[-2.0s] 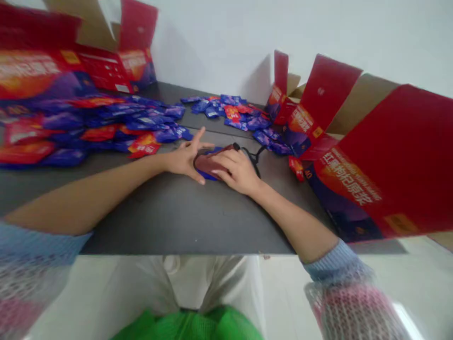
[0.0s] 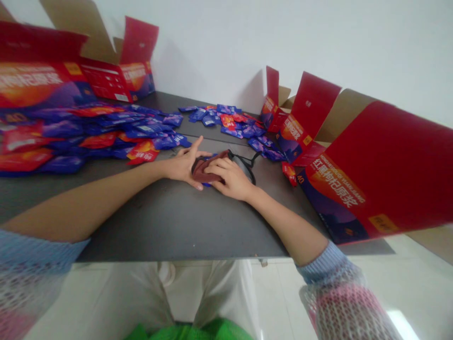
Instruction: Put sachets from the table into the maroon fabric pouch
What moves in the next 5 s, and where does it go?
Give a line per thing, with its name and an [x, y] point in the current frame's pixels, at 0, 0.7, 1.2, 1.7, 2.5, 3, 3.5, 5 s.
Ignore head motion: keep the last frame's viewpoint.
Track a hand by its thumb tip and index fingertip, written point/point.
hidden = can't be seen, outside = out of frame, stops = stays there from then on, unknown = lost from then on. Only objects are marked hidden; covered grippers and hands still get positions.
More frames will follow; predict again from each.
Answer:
maroon and gray fabric pouch: [221, 166] [217, 167] [230, 159] [220, 164] [241, 146] [223, 162] [234, 164] [232, 164]
blue sachet: [209, 181] [208, 172] [208, 166] [210, 166] [214, 165] [210, 164] [207, 163] hidden
left hand: [203, 190]/[205, 135] [203, 190]/[205, 136] [206, 176]/[213, 158] unknown
right hand: [210, 182]/[203, 174] [207, 186]/[200, 177] [226, 161]/[223, 154] [218, 168]/[215, 160] [248, 147]/[245, 139] [206, 180]/[200, 170] [223, 173]/[215, 174] [208, 174]/[199, 174]

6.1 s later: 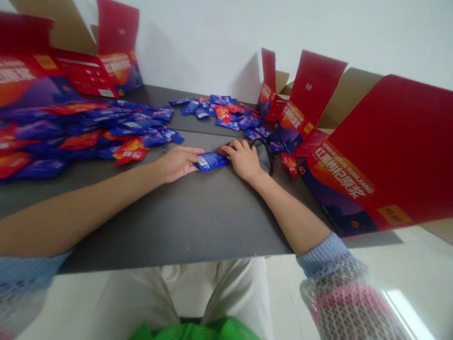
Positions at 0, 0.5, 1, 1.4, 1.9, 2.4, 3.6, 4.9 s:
maroon and gray fabric pouch: [253, 153] [232, 161] [261, 165] [237, 160] [236, 158] [245, 154] [230, 158] [234, 161]
blue sachet: [212, 161] [202, 171] [203, 170] [203, 169] [198, 166] [212, 163] [200, 165] [199, 164]
right hand: [227, 156]/[221, 149] [210, 166]/[200, 162] [231, 155]/[228, 155] [210, 165]/[199, 161] [216, 170]/[203, 175] [242, 156]/[234, 160] [215, 171]/[202, 178] [209, 175]/[198, 180]

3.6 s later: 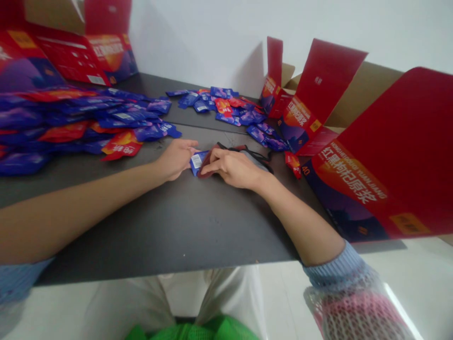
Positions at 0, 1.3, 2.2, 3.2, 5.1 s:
maroon and gray fabric pouch: [232, 156] [236, 160] [233, 160] [237, 154] [255, 155]
left hand: [196, 152]/[201, 143] [199, 152]/[205, 147] [197, 152]/[204, 145] [200, 153]/[214, 151] [202, 150]/[211, 143]
right hand: [215, 170]/[201, 176] [209, 174]/[196, 178] [206, 167]/[196, 161] [212, 159]/[198, 155] [217, 165]/[215, 169]

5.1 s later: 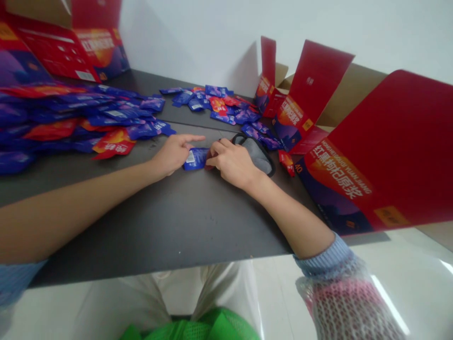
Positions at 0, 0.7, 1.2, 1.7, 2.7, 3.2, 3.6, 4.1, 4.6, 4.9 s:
maroon and gray fabric pouch: [249, 153] [249, 156] [228, 155] [223, 156] [242, 137] [237, 158] [221, 159] [239, 154] [249, 146] [240, 140]
blue sachet: [197, 159] [205, 158] [195, 164] [199, 162] [206, 156] [194, 161] [199, 157] [205, 154] stops
left hand: [197, 149]/[205, 141] [194, 151]/[201, 138] [192, 146]/[194, 132] unknown
right hand: [212, 163]/[210, 167] [227, 148]/[219, 141] [197, 159]/[191, 156] [196, 177]/[188, 177] [238, 135]/[233, 130] [206, 158]/[200, 152] [193, 175]/[179, 174] [231, 160]/[219, 160] [238, 145]/[229, 143] [243, 138]/[235, 132]

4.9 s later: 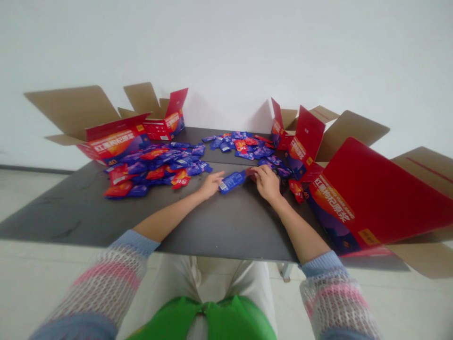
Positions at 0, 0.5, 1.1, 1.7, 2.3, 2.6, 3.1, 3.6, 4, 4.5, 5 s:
maroon and gray fabric pouch: [255, 175] [255, 178] [241, 186] [263, 186] [249, 188] [244, 189] [256, 186] [262, 187] stops
blue sachet: [232, 181] [233, 184] [223, 187] [229, 183] [226, 184] [226, 182] [230, 183] [197, 155] [138, 139] hidden hidden
left hand: [224, 181]/[225, 172] [223, 182]/[223, 168] [222, 177]/[224, 170] [221, 180]/[226, 175] [222, 180]/[227, 175] [223, 183]/[226, 175] [223, 182]/[226, 174] [185, 157]/[185, 148] [131, 145]/[125, 133] [141, 159]/[145, 157] [172, 145]/[176, 144]
right hand: [257, 173]/[251, 169] [255, 177]/[251, 173] [224, 194]/[219, 187] [243, 191]/[240, 189] [232, 190]/[228, 186] [224, 199]/[220, 193] [247, 187]/[245, 182] stops

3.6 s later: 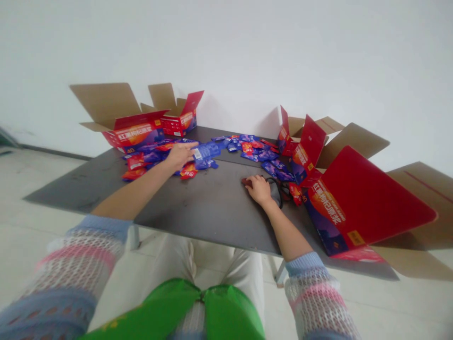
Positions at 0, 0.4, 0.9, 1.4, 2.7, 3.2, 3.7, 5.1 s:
maroon and gray fabric pouch: [263, 188] [263, 189] [265, 189] [265, 189] [259, 190] [251, 185] [267, 170] [244, 181]
blue sachet: [206, 152] [156, 132] hidden hidden hidden hidden hidden hidden
blue sachet: hidden hidden hidden hidden [225, 144] [226, 172] [225, 186] hidden
left hand: [195, 152]/[196, 145] [150, 137]/[146, 126] [156, 150]/[160, 149] [185, 140]/[188, 140] [234, 149]/[233, 149] [222, 166]/[220, 170] [215, 182]/[214, 182] unknown
right hand: [247, 186]/[247, 182] [248, 187]/[247, 182] [248, 187]/[246, 182] [247, 187]/[246, 182] [244, 183]/[241, 183] [242, 178]/[240, 177] [280, 168]/[279, 166] [236, 186]/[240, 175]

